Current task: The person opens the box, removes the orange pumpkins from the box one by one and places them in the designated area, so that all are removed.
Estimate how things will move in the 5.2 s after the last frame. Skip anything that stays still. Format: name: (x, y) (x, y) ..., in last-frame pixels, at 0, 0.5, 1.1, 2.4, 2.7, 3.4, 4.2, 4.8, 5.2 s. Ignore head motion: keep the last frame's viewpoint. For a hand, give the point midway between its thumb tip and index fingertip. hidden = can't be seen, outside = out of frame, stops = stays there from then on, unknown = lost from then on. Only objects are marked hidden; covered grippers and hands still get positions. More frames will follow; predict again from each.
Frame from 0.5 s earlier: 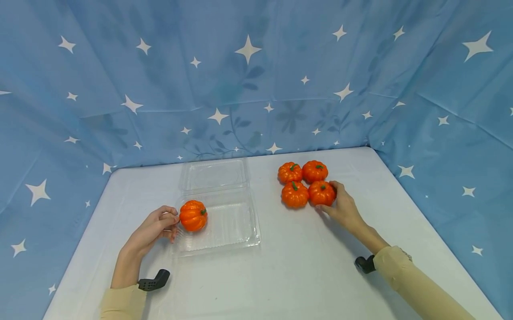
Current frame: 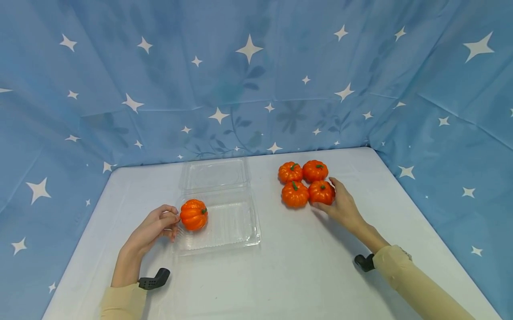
right hand: (327, 192) (320, 189) (306, 190) (278, 191) (272, 192) (250, 198) (231, 204) (215, 212) (206, 214)

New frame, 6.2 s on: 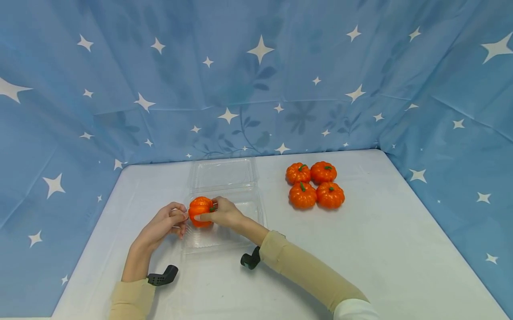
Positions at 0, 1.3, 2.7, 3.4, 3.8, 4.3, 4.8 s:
small orange pumpkin: (202, 212) (208, 212) (226, 210) (252, 205) (276, 205) (300, 210) (310, 217)
right hand: (206, 211) (211, 211) (230, 210) (257, 205) (282, 204) (306, 211) (316, 218)

